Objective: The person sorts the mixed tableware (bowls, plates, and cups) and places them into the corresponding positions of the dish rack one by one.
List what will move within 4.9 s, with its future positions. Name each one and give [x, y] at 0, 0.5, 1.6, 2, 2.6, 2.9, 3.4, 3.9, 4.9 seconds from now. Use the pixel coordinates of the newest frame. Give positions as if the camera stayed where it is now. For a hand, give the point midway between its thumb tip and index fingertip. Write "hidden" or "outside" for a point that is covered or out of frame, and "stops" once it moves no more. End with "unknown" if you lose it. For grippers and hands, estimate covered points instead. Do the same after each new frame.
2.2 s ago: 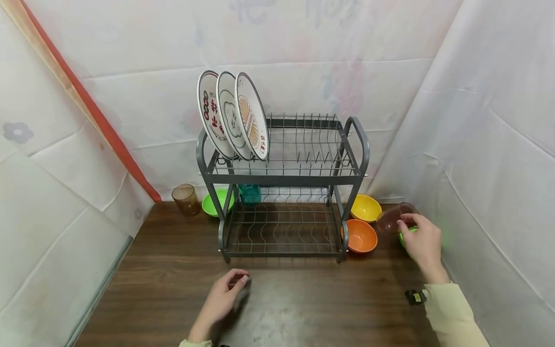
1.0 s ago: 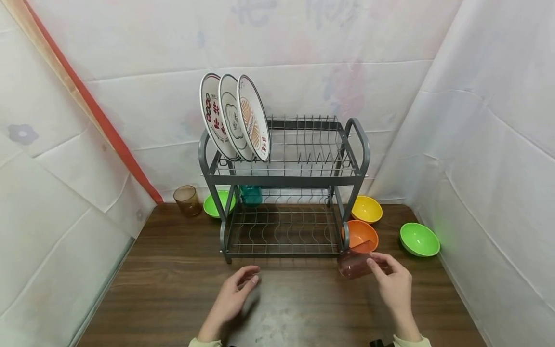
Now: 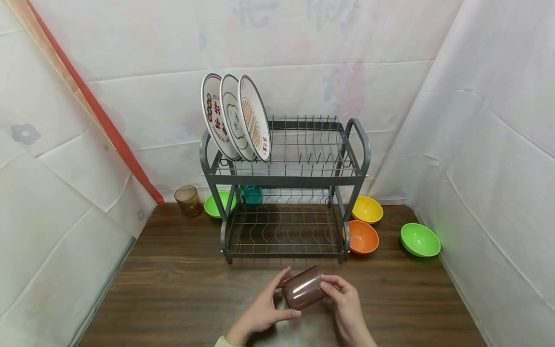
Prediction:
translucent pink cup: [304, 288] [294, 288] [287, 281] [284, 281] [284, 278] [283, 274] [282, 250] [282, 221] [286, 191]
left hand: [288, 290] [285, 292] [276, 279] [277, 278] [282, 276] [281, 271] [278, 247] [279, 218] [282, 186]
right hand: [314, 283] [305, 283] [298, 282] [292, 286] [288, 291] [289, 290] [297, 288] [316, 282] [332, 279]

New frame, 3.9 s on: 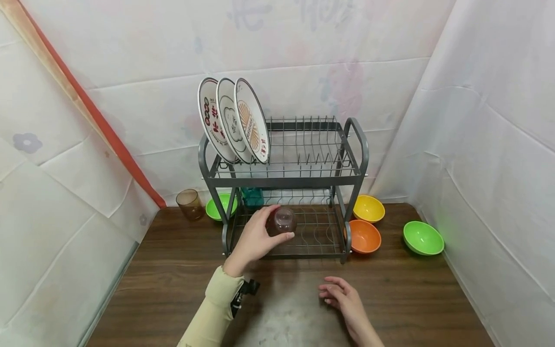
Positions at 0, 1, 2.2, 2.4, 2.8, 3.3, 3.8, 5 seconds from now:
translucent pink cup: [282, 223] [286, 192] stops
left hand: [279, 220] [282, 187] [284, 188] [280, 188] [271, 193] [270, 233] [222, 247] [179, 210]
right hand: [319, 283] [335, 280] [336, 281] [335, 281] [333, 282] [325, 285] [313, 290] [314, 291]

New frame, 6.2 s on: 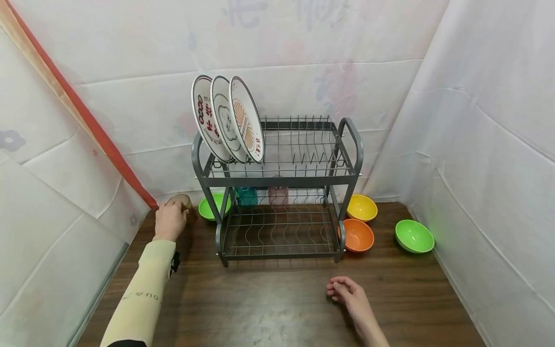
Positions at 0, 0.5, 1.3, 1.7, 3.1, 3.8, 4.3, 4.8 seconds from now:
translucent amber cup: [182, 204] [181, 216] [183, 257] [198, 276] [287, 280] [301, 275] [305, 273] [304, 268]
left hand: [175, 211] [174, 214] [168, 243] [181, 259] [259, 277] [275, 288] [286, 296] [293, 295]
right hand: [326, 283] [321, 285] [298, 298] [294, 301] [300, 292] [303, 276] [303, 268] [300, 262]

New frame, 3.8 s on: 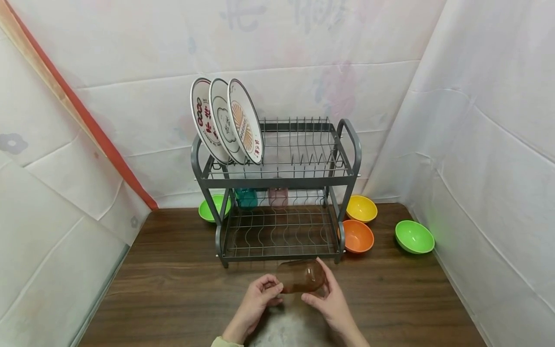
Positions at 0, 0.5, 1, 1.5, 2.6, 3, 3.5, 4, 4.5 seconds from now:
translucent amber cup: [301, 276] [305, 274] [304, 269] [300, 266] [310, 222] [302, 210] [306, 200] stops
left hand: [274, 289] [285, 297] [293, 296] [297, 295] [252, 276] [236, 273] [229, 273] [243, 275] [272, 283]
right hand: [303, 277] [302, 269] [300, 262] [294, 260] [301, 220] [292, 209] [296, 198] [300, 191] [303, 186]

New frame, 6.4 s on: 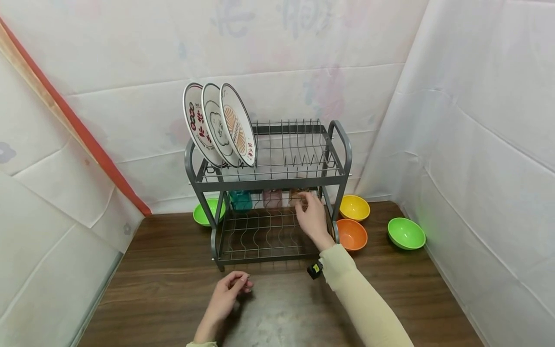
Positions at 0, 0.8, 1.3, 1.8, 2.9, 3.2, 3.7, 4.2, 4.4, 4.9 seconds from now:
orange bowl: [351, 234] [351, 234] [351, 234] [351, 235] [357, 249] [357, 251] [356, 262] [347, 269] [339, 274] [312, 281]
left hand: [240, 278] [220, 277] [215, 278] [227, 280] [250, 282] [251, 283] [250, 280] [247, 274] [252, 274] [274, 280]
right hand: [290, 198] [311, 240] [341, 248] [342, 251] [338, 261] [338, 265] [337, 274] [334, 282] [328, 286] [304, 298]

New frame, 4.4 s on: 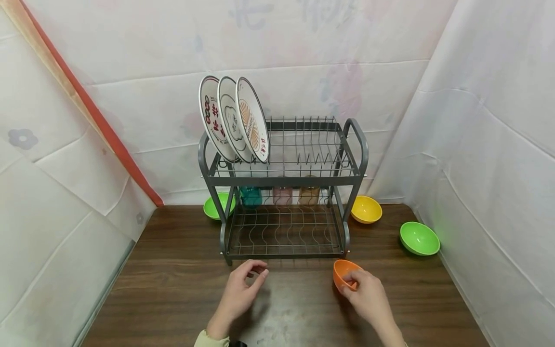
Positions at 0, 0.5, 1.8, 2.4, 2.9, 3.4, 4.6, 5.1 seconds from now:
orange bowl: [349, 277] [321, 282] [297, 280] [293, 271] [294, 249] [303, 228] [314, 214] [317, 215]
left hand: [260, 271] [282, 279] [288, 291] [283, 281] [286, 261] [300, 245] [316, 241] [321, 242]
right hand: [336, 288] [312, 299] [297, 294] [322, 270] [345, 266] [336, 270] [298, 287] [313, 282]

